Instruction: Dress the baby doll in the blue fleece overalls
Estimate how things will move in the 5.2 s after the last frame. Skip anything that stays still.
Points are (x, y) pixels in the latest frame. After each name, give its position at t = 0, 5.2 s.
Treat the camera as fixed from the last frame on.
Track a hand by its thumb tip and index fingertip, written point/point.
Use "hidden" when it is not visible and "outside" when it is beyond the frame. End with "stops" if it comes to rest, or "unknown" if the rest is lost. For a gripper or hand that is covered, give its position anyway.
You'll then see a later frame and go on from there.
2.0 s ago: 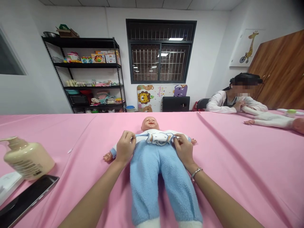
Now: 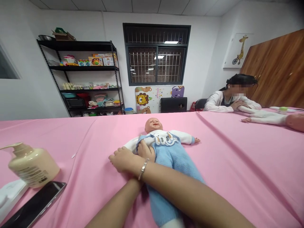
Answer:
left hand: (149, 146)/(144, 136) (147, 140)/(144, 148)

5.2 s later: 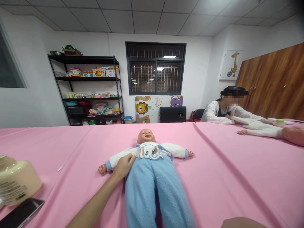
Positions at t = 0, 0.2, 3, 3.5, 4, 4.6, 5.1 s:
left hand: (136, 154)/(133, 162) (137, 157)/(134, 165) (137, 157)/(133, 165) (137, 157)/(133, 165) (128, 150)/(127, 157) (136, 153)/(134, 158) (138, 159)/(137, 162)

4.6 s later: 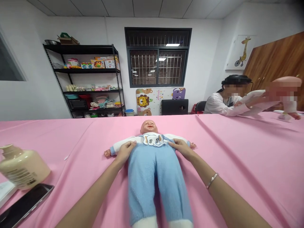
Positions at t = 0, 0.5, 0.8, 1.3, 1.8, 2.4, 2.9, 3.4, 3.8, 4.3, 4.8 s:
baby doll: (153, 152) (153, 152) (151, 149) (151, 151) (157, 152) (148, 150) (150, 152) (150, 152) (148, 150) (145, 151) (153, 152)
left hand: (137, 143)/(136, 149) (140, 149)/(139, 152) (141, 147)/(140, 145) (137, 147)/(137, 145) (148, 142)/(150, 141) (162, 140)/(165, 134) (165, 141)/(166, 128) (165, 141)/(168, 132) (165, 146)/(166, 141) (167, 142)/(170, 134) (165, 154)/(167, 154)
right hand: (167, 144)/(171, 149) (168, 147)/(168, 151) (165, 143)/(161, 140) (170, 141)/(169, 142) (172, 140)/(174, 145) (179, 147)/(183, 140) (178, 134)/(193, 123) (168, 140)/(164, 140) (168, 131)/(170, 138) unknown

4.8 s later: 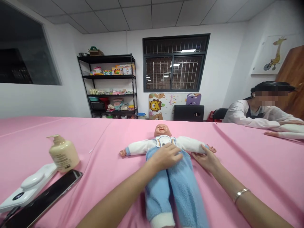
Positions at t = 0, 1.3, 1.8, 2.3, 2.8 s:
left hand: (182, 158)/(183, 158) (155, 141)/(157, 142) (157, 143)/(159, 146) (157, 142)/(155, 146) (154, 148)/(150, 151)
right hand: (200, 146)/(197, 146) (182, 156)/(180, 156) (185, 152)/(184, 154) (186, 147)/(187, 154) (187, 149)/(193, 155)

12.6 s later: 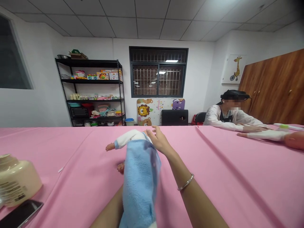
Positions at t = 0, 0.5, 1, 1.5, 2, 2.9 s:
baby doll: (141, 158) (159, 161) (148, 158) (150, 159) (150, 161) (152, 159)
blue fleece overalls: (141, 177) (161, 184) (149, 175) (151, 176) (151, 176) (152, 173)
right hand: (147, 131)/(151, 127) (157, 141)/(167, 129) (165, 141)/(163, 143) (173, 146)/(172, 152) (167, 153)/(168, 160) (171, 149)/(174, 158)

